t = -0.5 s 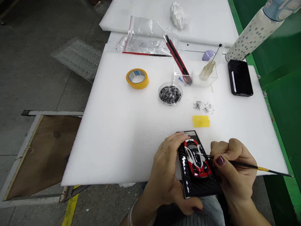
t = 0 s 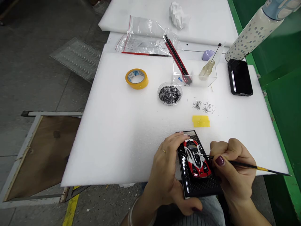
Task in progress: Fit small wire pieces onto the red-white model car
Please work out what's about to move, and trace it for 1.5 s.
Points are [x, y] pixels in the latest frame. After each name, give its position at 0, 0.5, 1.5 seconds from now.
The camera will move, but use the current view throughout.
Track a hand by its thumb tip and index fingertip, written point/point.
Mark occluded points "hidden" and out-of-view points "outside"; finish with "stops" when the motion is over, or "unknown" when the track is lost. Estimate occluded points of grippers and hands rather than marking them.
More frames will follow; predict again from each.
red-white model car on black base: [198, 162] [197, 162] [222, 159]
thin black and yellow brush: [249, 166] [248, 165] [263, 174]
left hand: [210, 225]/[187, 138] [197, 185]/[186, 137] [241, 177]/[214, 142]
right hand: [217, 155]/[227, 167] [216, 156]/[226, 165] [229, 162]/[235, 158]

